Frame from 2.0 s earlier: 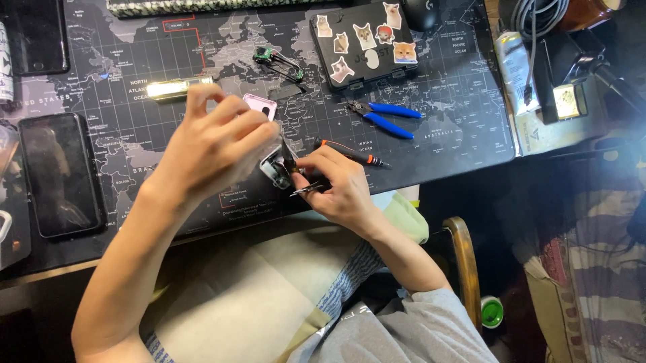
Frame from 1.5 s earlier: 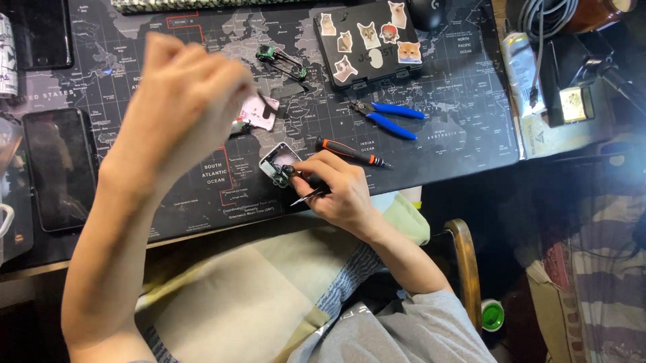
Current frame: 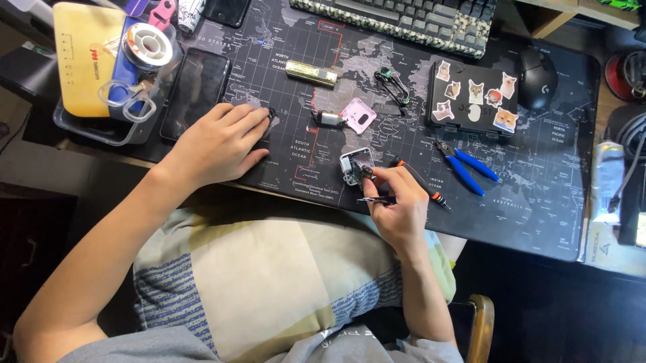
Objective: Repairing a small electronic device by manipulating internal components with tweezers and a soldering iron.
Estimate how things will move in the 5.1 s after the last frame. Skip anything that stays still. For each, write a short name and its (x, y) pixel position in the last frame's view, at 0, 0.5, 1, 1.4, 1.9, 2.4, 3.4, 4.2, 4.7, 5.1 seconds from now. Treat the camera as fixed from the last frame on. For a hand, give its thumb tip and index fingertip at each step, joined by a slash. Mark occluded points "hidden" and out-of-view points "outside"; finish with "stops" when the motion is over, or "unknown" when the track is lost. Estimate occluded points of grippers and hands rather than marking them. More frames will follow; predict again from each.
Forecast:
small open device case with circuit board: (355, 165) (359, 165) (370, 167) (368, 167) (365, 166) (362, 166) hidden (361, 165) stops
left hand: (267, 149)/(265, 122) (273, 145)/(274, 112) (363, 156)/(356, 165) (376, 160)/(362, 167) (381, 156)/(362, 165) (374, 132)/(371, 128) (373, 162)/(360, 163) (354, 110)/(347, 122) (273, 117)/(262, 131) (250, 152)/(268, 143)
right hand: (368, 178)/(367, 171) (367, 179)/(369, 171) (365, 178)/(369, 170) (374, 180)/(374, 175) (378, 179)/(378, 183) (367, 181)/(369, 170) (372, 178)/(374, 172) stops

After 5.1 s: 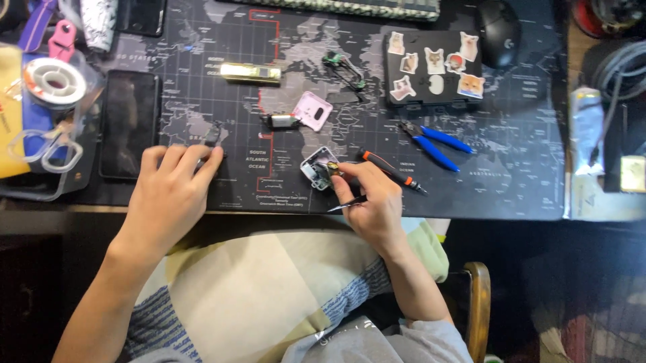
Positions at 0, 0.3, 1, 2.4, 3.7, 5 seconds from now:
small open device case with circuit board: (320, 167) (320, 167) (322, 170) (333, 163) (319, 169) (317, 186)
metal tweezers: (348, 204) (347, 203) (351, 208) (362, 216) (360, 217) (378, 126)
small battery with yellow-green tape: (332, 166) (332, 168) (329, 175) (338, 182) (339, 179) (314, 176)
left hand: (201, 171)/(218, 158) (263, 181)/(265, 161) (327, 185)/(321, 163) (330, 174)/(332, 170) (331, 172)/(323, 176) (302, 176)/(306, 171)
right hand: (334, 176)/(337, 167) (332, 177)/(337, 170) (329, 185)/(334, 175) (332, 186)/(335, 173) (336, 187)/(338, 169) (447, 151)/(453, 129)

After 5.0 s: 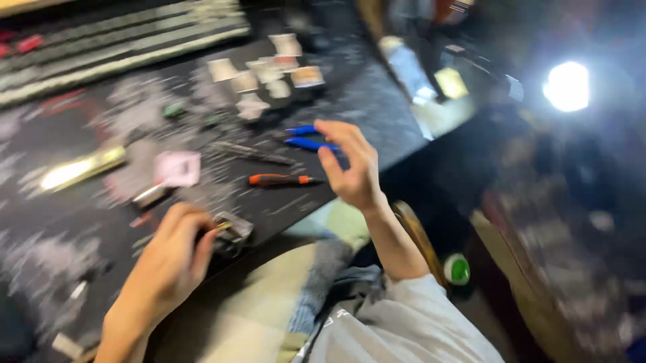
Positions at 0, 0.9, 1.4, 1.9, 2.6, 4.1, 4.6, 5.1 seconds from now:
small open device case with circuit board: (232, 234) (234, 227) (233, 221) (229, 211) (227, 211) (230, 218) (228, 223) (224, 226)
black soldering iron: hidden (499, 93) (347, 184) (332, 186) (326, 185) (288, 160) (248, 183) (246, 181)
small battery with yellow-green tape: (224, 227) (236, 220) (239, 221) (236, 212) (236, 211) (233, 214) (235, 219) (232, 223)
left hand: (211, 233)/(213, 226) (223, 218)/(224, 217) (229, 218)/(227, 213) (228, 207)/(226, 205) (227, 206)/(225, 206) (214, 209)/(213, 210) (245, 240)/(218, 213) (225, 245)/(218, 211)
right hand: (324, 147)/(318, 128) (534, 138)/(528, 138) (364, 172)/(353, 174) (335, 180)/(331, 183) (326, 182)/(322, 184) (297, 187)/(291, 181) (246, 230)/(250, 202) (236, 233)/(246, 200)

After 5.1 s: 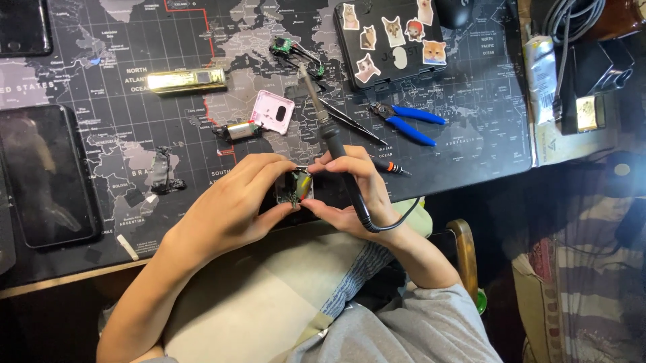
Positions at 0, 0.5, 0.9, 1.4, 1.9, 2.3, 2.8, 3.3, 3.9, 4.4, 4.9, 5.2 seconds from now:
small open device case with circuit board: (295, 188) (293, 189) (296, 189) (298, 184) (305, 180) (307, 180) (311, 178) (311, 176) (311, 176) (311, 176) (308, 174) (300, 182)
black soldering iron: (335, 146) (334, 155) (349, 148) (356, 151) (363, 162) (496, 188) (427, 215) (403, 242) (402, 240) (402, 240) (455, 249) (463, 252)
small battery with yellow-green tape: (304, 187) (302, 187) (305, 188) (309, 186) (315, 183) (314, 180) (319, 180) (318, 180) (318, 181) (318, 182) (320, 186) (331, 200)
left hand: (287, 206)/(292, 168) (287, 206)/(289, 169) (287, 205)/(289, 173) (308, 198)/(302, 180) (313, 192)/(307, 185) (312, 186)/(303, 184) (317, 182)/(307, 182) (320, 182)/(308, 181) (318, 182)/(309, 180) (317, 180)/(309, 179) (315, 183)/(312, 182) (328, 197)/(326, 195)
right hand: (305, 198)/(332, 168) (301, 200)/(328, 180) (310, 199)/(343, 167) (315, 188)/(346, 169) (319, 192)/(354, 176) (455, 223)/(491, 222) (447, 245)/(439, 227) (404, 250)/(406, 243) (394, 240)/(398, 236) (394, 240)/(400, 235) (468, 261)/(478, 251) (483, 261)/(489, 255)

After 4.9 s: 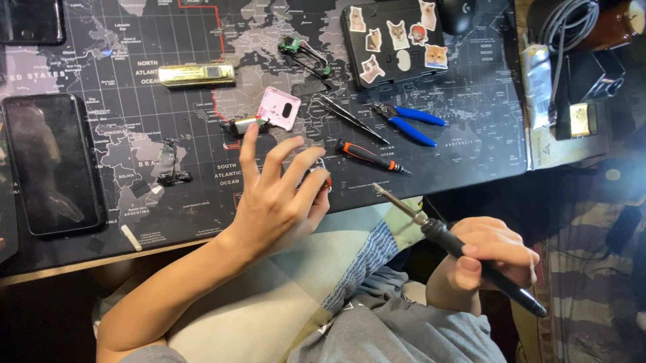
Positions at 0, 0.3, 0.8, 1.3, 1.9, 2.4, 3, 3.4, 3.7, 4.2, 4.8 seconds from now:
black soldering iron: (456, 247) (465, 250) (505, 226) (506, 223) (510, 225) (517, 224) (527, 227) (590, 222) (643, 204) (445, 208) (399, 206)
small battery with yellow-green tape: (327, 182) (338, 196) (222, 129) (235, 136) (245, 142) (239, 122) (243, 146) (245, 152) stops
small silver battery with orange end: (247, 125) (247, 125) (247, 125) (247, 129) (239, 122) (239, 122) (239, 122) (238, 118) (241, 110) (350, 214) (342, 221)
left hand: (321, 179)/(319, 178) (334, 193)/(332, 190) (225, 137)/(232, 121) (245, 125)/(239, 128) (238, 148)/(229, 140) (235, 132)/(231, 110) (240, 154)/(241, 141) (234, 126)/(228, 108) (228, 120)/(229, 106) (340, 217)/(354, 214) (344, 222)/(343, 203)
right hand: (469, 258)/(479, 249) (484, 258)/(489, 253) (520, 240)/(519, 225) (520, 236)/(518, 223) (526, 239)/(520, 226) (532, 237)/(525, 223) (541, 239)/(534, 229) (602, 219)/(600, 224) outside/(642, 202) (435, 248)/(415, 225) (343, 224)/(379, 230)

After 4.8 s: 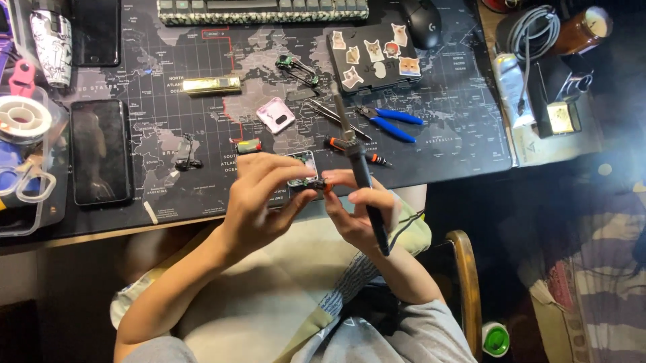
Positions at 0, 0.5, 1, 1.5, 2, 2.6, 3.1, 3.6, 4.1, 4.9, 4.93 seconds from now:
black soldering iron: (363, 176) (344, 186) (342, 184) (369, 172) (370, 164) (369, 164) (372, 143) (365, 137) (369, 144) (389, 147) (392, 150)
small silver battery with orange end: (311, 185) (308, 191) (305, 195) (331, 188) (335, 181) (335, 181) (346, 159) (350, 177) (345, 179) stops
left hand: (316, 190)/(313, 172) (298, 188)/(294, 190) (289, 186)/(289, 188) (177, 112)/(182, 118) (178, 119)/(174, 124) (173, 131)/(173, 133) (192, 147)/(186, 134) (303, 195)/(308, 181) (326, 201)/(330, 202) (328, 205)/(329, 188) (327, 200)/(331, 187)
right hand: (317, 195)/(346, 196) (314, 200)/(328, 216) (313, 204)/(328, 217) (330, 199)/(355, 210) (335, 189)/(359, 198) (336, 187)/(360, 195) (359, 166)/(377, 162) (361, 175)/(383, 159) (356, 178)/(382, 165) (357, 184)/(389, 178) (355, 185)/(391, 179)

